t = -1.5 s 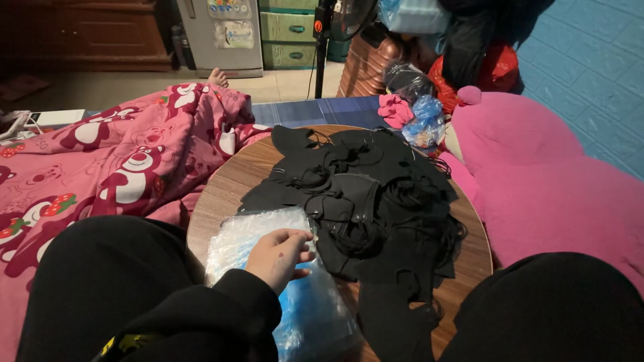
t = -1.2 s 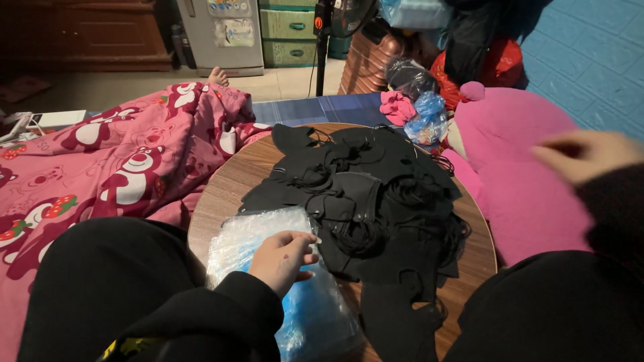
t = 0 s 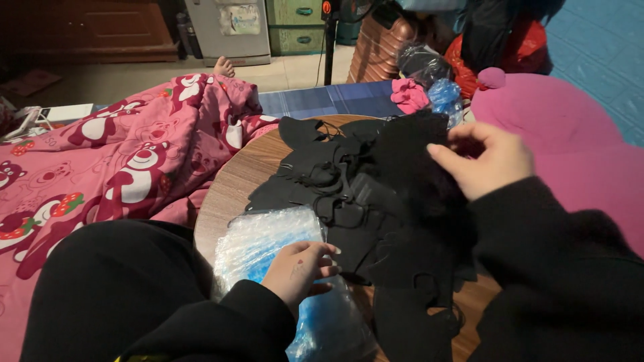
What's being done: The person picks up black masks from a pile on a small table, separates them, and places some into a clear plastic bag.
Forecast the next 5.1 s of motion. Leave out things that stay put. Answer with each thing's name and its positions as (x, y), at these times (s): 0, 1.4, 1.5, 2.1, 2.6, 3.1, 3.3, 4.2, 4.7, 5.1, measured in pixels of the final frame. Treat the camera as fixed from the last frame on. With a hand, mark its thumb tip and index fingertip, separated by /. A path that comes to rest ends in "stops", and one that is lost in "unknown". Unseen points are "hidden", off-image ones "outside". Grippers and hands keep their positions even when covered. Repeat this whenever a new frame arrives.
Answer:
stack of black masks: (415, 161) (417, 195) (408, 200) (352, 258) (355, 251) (373, 250) (367, 268) (322, 227) (329, 238) (356, 256)
black face mask: hidden hidden hidden hidden hidden hidden hidden (387, 232) (370, 232) (366, 254)
left hand: (323, 249)/(336, 253) (326, 249)/(338, 256) (323, 238)/(345, 257) (320, 227)/(344, 234) (301, 208)/(362, 247) (352, 228)/(370, 248) (361, 247)/(382, 272) (304, 215)/(328, 216) (324, 217)/(359, 225) (346, 228)/(374, 248)
right hand: (436, 156)/(445, 145) (433, 202)/(438, 208) (427, 207)/(429, 211) (381, 314)/(369, 286) (346, 281)/(353, 218) (375, 257)/(368, 237) (367, 273)/(357, 238) (407, 216)/(414, 216) (391, 216)/(390, 202) (373, 231)/(370, 216)

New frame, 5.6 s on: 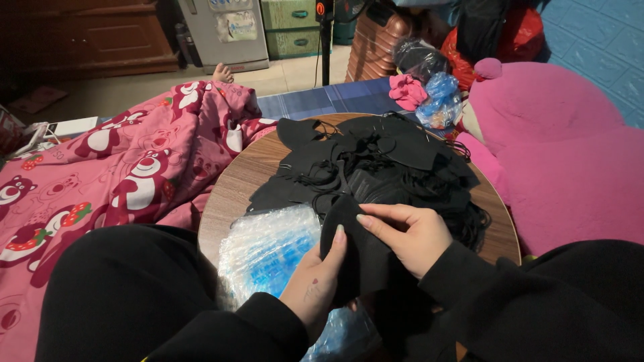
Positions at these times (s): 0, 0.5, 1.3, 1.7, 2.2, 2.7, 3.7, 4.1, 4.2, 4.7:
stack of black masks: (352, 251) (351, 251) (320, 233) (327, 237) (325, 241) (331, 250) (350, 254) (352, 251) (354, 259) (341, 238)
black face mask: hidden hidden (386, 227) (386, 229) (400, 205) (358, 247) (357, 252) hidden hidden hidden
left hand: (341, 227)/(366, 245) (347, 233)/(367, 255) (301, 220)/(326, 241) (308, 222)/(333, 245) (309, 219)/(338, 238) (333, 221)/(364, 243) (345, 228)/(366, 256) (347, 241)/(360, 265) (351, 249)/(359, 275) (320, 225)/(340, 265)
right hand: (366, 226)/(363, 211) (367, 233)/(360, 212) (391, 228)/(410, 205) (397, 234)/(405, 209) (436, 180)/(439, 178) (367, 222)/(365, 218) (365, 225)/(362, 223) (357, 237)/(351, 203) (347, 251)/(337, 216) (368, 244)/(362, 216)

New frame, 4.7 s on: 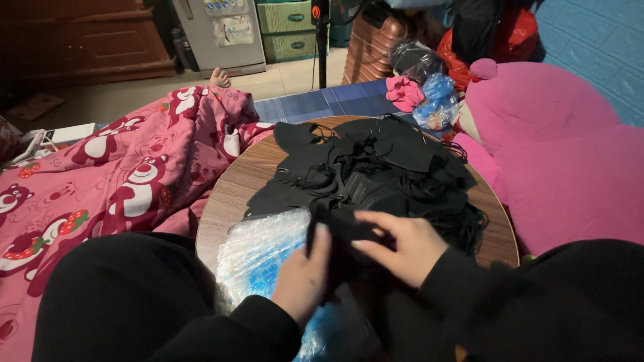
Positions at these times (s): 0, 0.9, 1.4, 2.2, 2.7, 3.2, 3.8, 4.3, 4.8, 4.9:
stack of black masks: (340, 241) (319, 239) (323, 243) (347, 260) (350, 261) (355, 264) (338, 243) (319, 238) stops
black face mask: hidden (386, 228) (398, 205) (357, 256) (357, 258) hidden hidden hidden hidden hidden
left hand: (319, 229)/(339, 268) (299, 221)/(328, 246) (304, 221)/(333, 241) (344, 236)/(367, 266) (345, 238)/(363, 273) (357, 266)/(355, 290) (315, 226)/(336, 258) (301, 220)/(328, 248) stops
right hand: (367, 247)/(361, 219) (392, 238)/(406, 215) (427, 183)/(427, 181) (362, 236)/(361, 225) (362, 237)/(358, 225) (345, 255)/(335, 225) (367, 246)/(365, 214) (390, 237)/(408, 206) stops

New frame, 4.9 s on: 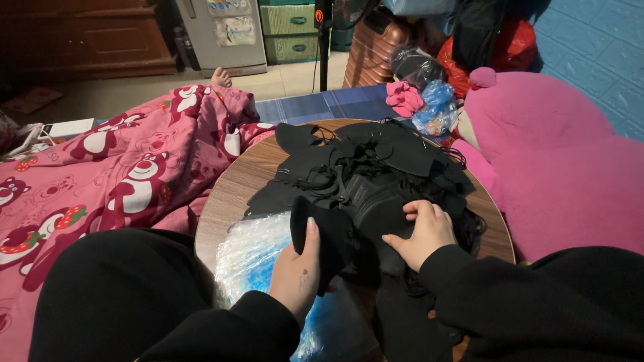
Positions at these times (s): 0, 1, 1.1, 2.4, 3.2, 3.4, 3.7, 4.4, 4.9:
stack of black masks: (324, 238) (324, 248) (328, 252) (359, 248) (359, 254) (359, 253) (344, 243) (318, 233) (321, 235)
black face mask: (385, 230) (361, 236) (358, 247) hidden hidden hidden hidden hidden hidden
left hand: (309, 219)/(333, 248) (321, 219)/(354, 248) (329, 221)/(358, 241) (343, 268)/(343, 255) (347, 269)/(342, 268) (345, 271)/(342, 266) (331, 226)/(341, 267) (292, 208)/(326, 245) (296, 209)/(329, 247)
right hand: (392, 239)/(410, 212) (375, 226)/(375, 208) (367, 233)/(365, 213) (343, 245)/(350, 211) (340, 256)/(344, 223) (340, 257)/(345, 223) (354, 248)/(357, 225) (397, 243)/(411, 215) (396, 242)/(409, 220)

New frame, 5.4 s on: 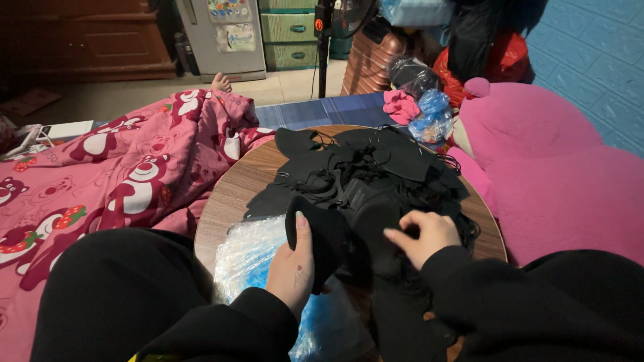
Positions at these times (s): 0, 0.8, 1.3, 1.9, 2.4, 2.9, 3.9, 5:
stack of black masks: (320, 238) (338, 255) (351, 259) (356, 260) (346, 245) (314, 236) (321, 241) (351, 262)
black face mask: (380, 233) (356, 250) (357, 257) hidden hidden hidden hidden hidden
black face mask: hidden hidden hidden hidden hidden (382, 236) (382, 232) (358, 260)
left hand: (298, 215)/(325, 247) (350, 234)/(369, 252) (356, 242)/(370, 265) (358, 263)/(355, 285) (333, 230)/(345, 269) (300, 218)/(320, 240) (307, 221)/(326, 244) (351, 234)/(372, 262)
right hand: (391, 234)/(404, 232) (367, 234)/(362, 215) (365, 237)/(358, 222) (347, 253)/(338, 223) (362, 250)/(362, 211) (392, 236)/(416, 214) (403, 223)/(417, 216) (364, 239)/(362, 224)

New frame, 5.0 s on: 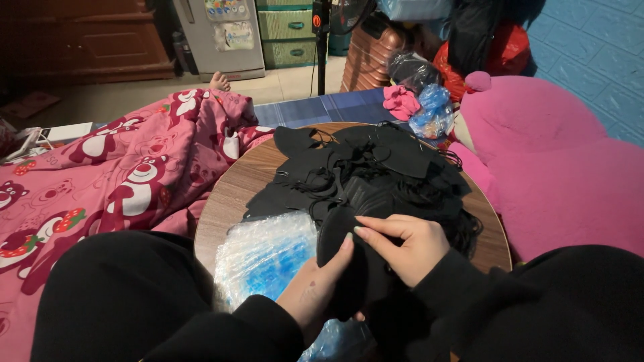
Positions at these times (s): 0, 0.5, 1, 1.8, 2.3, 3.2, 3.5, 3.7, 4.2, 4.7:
stack of black masks: (350, 261) (353, 262) (358, 253) (359, 249) (358, 248) (315, 230) (316, 231) (315, 232) (324, 243) (316, 243)
black face mask: hidden hidden hidden hidden hidden (381, 237) (381, 237) (379, 241) (378, 197) (361, 218)
left hand: (350, 233)/(372, 260) (350, 239)/(368, 271) (353, 253)/(358, 275) (352, 266)/(347, 261) (353, 265)/(349, 265) (308, 216)/(327, 239) (307, 216)/(328, 241) (304, 216)/(326, 242) (310, 215)/(337, 238) (314, 212)/(350, 224)
right hand: (364, 237)/(361, 223) (362, 238)/(358, 226) (356, 237)/(355, 216) (347, 249)/(347, 218) (348, 247)/(346, 218) (385, 249)/(398, 218) (383, 255)/(394, 240) (385, 246)/(395, 238) (396, 206)/(402, 195) (377, 226)/(387, 181)

